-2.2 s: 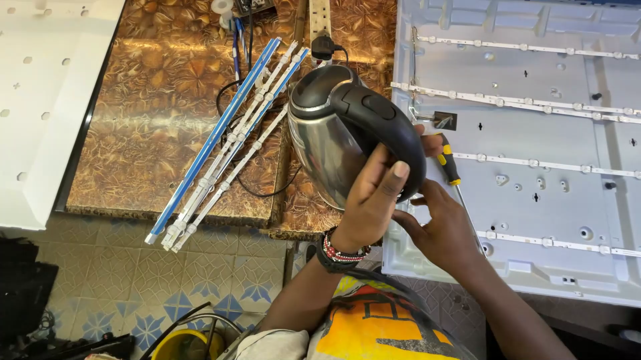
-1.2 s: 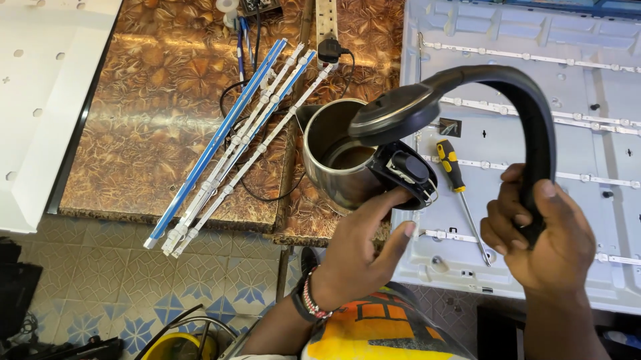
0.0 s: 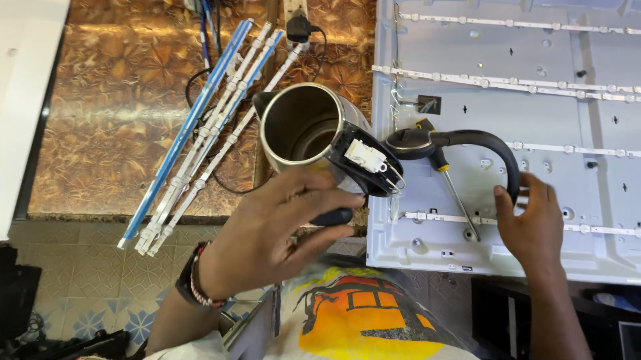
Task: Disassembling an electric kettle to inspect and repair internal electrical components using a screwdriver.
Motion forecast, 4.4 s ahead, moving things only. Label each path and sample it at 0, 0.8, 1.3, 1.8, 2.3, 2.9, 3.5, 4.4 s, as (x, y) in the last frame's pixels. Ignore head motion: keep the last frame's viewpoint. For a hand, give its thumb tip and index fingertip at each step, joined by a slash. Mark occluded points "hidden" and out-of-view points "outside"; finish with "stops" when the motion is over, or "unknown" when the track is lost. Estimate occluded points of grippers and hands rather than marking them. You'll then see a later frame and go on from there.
black kettle lid with curved handle cover: (476, 138) (493, 121) stops
yellow and black screwdriver: (444, 172) (452, 168) (455, 173) (556, 240) (531, 228) (463, 196) (357, 254) (456, 177)
left hand: (348, 232)/(355, 199) (362, 226)/(368, 212) (462, 255)/(471, 278) (369, 215)/(372, 182) (385, 178)/(400, 172) (375, 177)/(397, 185) (370, 179)/(377, 187) (351, 197)/(337, 185)
right hand: (499, 189)/(518, 176) (454, 194)/(454, 181) (447, 197)/(440, 194) (584, 273)/(563, 224) unknown

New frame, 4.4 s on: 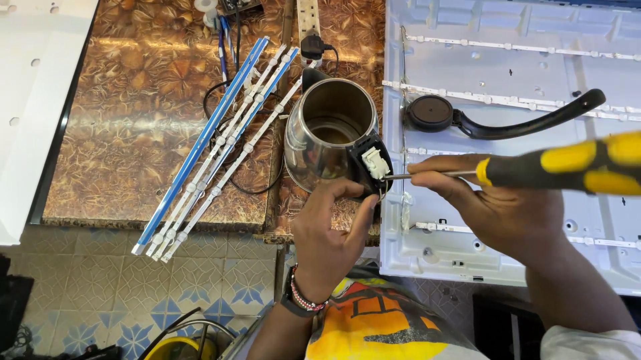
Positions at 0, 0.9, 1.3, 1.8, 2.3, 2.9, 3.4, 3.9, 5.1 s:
yellow and black screwdriver: (491, 172) (530, 208) (532, 206) (469, 167) (431, 175) (421, 178) stops
white kettle switch: (376, 163) (376, 163) (376, 163) (376, 163) (377, 164) (376, 163) (384, 166) (382, 171) (317, 228)
left hand: (374, 199)/(359, 189) (394, 185)/(384, 167) (392, 185)/(382, 167) (389, 185)/(387, 174) (394, 186)/(386, 161) (384, 191)/(381, 162) (393, 186)/(392, 178) (389, 179)/(380, 154) (297, 225)/(327, 228)
right hand: (417, 180)/(415, 176) (446, 192)/(441, 171) (453, 192)/(425, 170) (470, 188)/(467, 185) (420, 194)/(424, 183) (388, 180)/(390, 180) (392, 217)/(396, 216) (400, 202)/(402, 206) (323, 237)/(327, 233)

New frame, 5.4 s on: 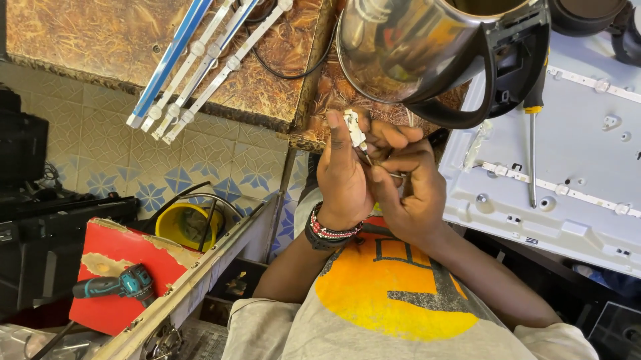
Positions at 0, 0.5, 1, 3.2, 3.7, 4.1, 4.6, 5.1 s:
white kettle switch: (355, 129) (368, 133) (335, 113) hidden hidden hidden hidden hidden
left hand: (334, 118)/(373, 124) (352, 120)/(379, 120) (330, 108)/(354, 114) outside outside outside outside unknown
right hand: (383, 163)/(389, 161) (374, 152)/(375, 150) (390, 159)/(392, 156) unknown

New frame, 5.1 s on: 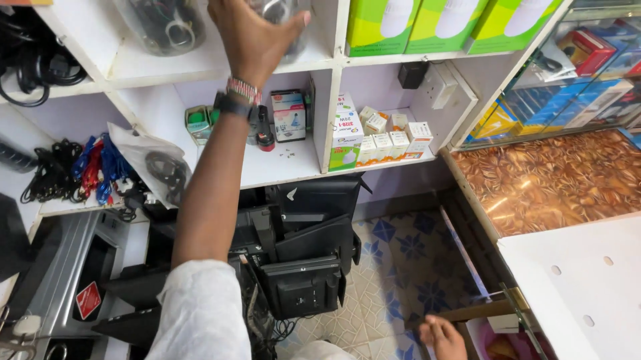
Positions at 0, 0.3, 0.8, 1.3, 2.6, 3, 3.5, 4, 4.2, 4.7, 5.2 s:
clear plastic parts jar: (326, 159) (368, 250) outside outside outside outside outside outside outside outside outside
yellow jar lid: hidden (396, 232) outside (485, 353) (446, 354) (443, 351) (441, 345) (448, 349) (449, 351) outside outside
right hand: (431, 317)/(425, 319) (405, 278)/(430, 226) outside outside/(489, 336) outside outside outside outside outside outside outside

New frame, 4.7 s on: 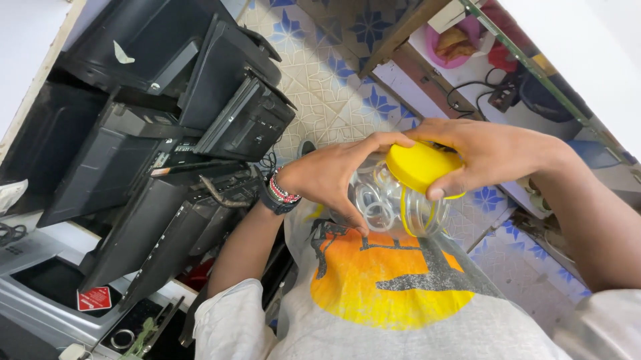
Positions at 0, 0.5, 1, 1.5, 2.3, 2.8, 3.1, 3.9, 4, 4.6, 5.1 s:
clear plastic parts jar: (391, 198) (377, 196) (370, 197) (350, 200) hidden hidden hidden hidden hidden hidden hidden
yellow jar lid: (425, 168) (421, 196) (411, 191) (392, 194) hidden hidden hidden hidden hidden hidden hidden
black kettle switch: hidden hidden hidden hidden (394, 155) (439, 165) (611, 188) outside outside outside outside
left hand: (368, 239)/(408, 140) (362, 239)/(390, 145) (362, 242)/(379, 151) (344, 239)/(364, 149) unknown
right hand: (431, 195)/(399, 147) (432, 239)/(404, 151) (402, 242)/(415, 153) (396, 219)/(382, 174) (358, 152)/(346, 135) (439, 177)/(434, 151) (611, 192)/(592, 169) outside outside outside outside

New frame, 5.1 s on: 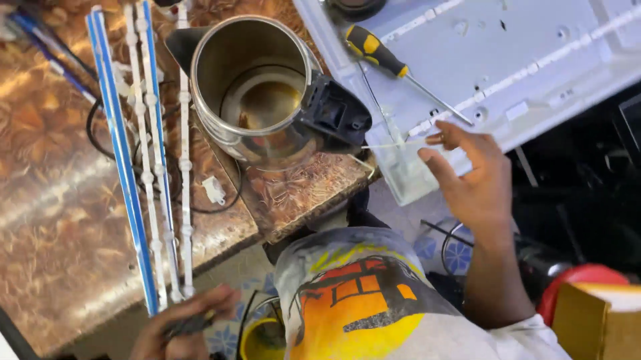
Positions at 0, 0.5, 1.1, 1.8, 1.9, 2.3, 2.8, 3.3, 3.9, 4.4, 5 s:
black kettle switch: (188, 324) (367, 201) (372, 170) (397, 170) (395, 172) (404, 174) (393, 167) (389, 169) (390, 168) (399, 169) (397, 115)
left hand: (196, 315)/(213, 305) (372, 205)/(369, 191) (381, 178)/(359, 159) (405, 177)/(381, 161) (406, 177)/(383, 161) (420, 178)/(400, 160) (406, 169)/(379, 156) (400, 167)/(374, 157) (405, 164)/(374, 159) (422, 164)/(389, 158) (381, 180)/(358, 169)
right hand: (426, 151)/(438, 128) (435, 144)/(430, 137) (412, 164)/(411, 145) (427, 164)/(426, 161) (428, 165)/(426, 164) (425, 164)/(422, 162) (413, 172)/(418, 158) (415, 168)/(420, 169) (411, 159)/(421, 163) (410, 155)/(422, 171) (400, 151)/(382, 96)

